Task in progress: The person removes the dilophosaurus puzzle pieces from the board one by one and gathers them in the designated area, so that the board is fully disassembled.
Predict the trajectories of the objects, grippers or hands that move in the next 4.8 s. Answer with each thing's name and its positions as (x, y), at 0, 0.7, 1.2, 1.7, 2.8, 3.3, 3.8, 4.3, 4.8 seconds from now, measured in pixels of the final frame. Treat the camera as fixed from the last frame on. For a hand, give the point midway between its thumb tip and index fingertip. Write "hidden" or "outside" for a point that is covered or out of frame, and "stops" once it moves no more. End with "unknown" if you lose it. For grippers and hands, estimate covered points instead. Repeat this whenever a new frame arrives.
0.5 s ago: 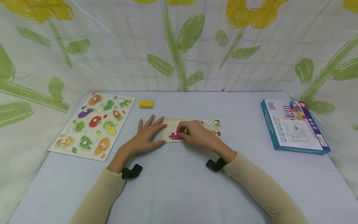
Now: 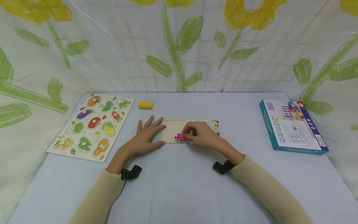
pink jigsaw piece: (180, 138) (207, 141) stops
right hand: (181, 136) (207, 140) (208, 140) (208, 140) (207, 140) (205, 142) (207, 144) (200, 139) (181, 137)

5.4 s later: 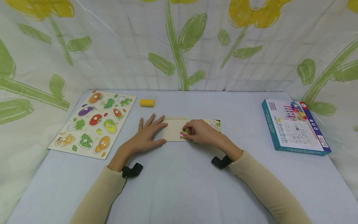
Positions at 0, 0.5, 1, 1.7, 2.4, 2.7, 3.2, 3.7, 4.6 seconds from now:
green and pink corner jigsaw piece: (184, 134) (184, 134) (184, 134) (191, 135) (219, 141) stops
right hand: (181, 135) (181, 134) (183, 132) (189, 132) (217, 137) stops

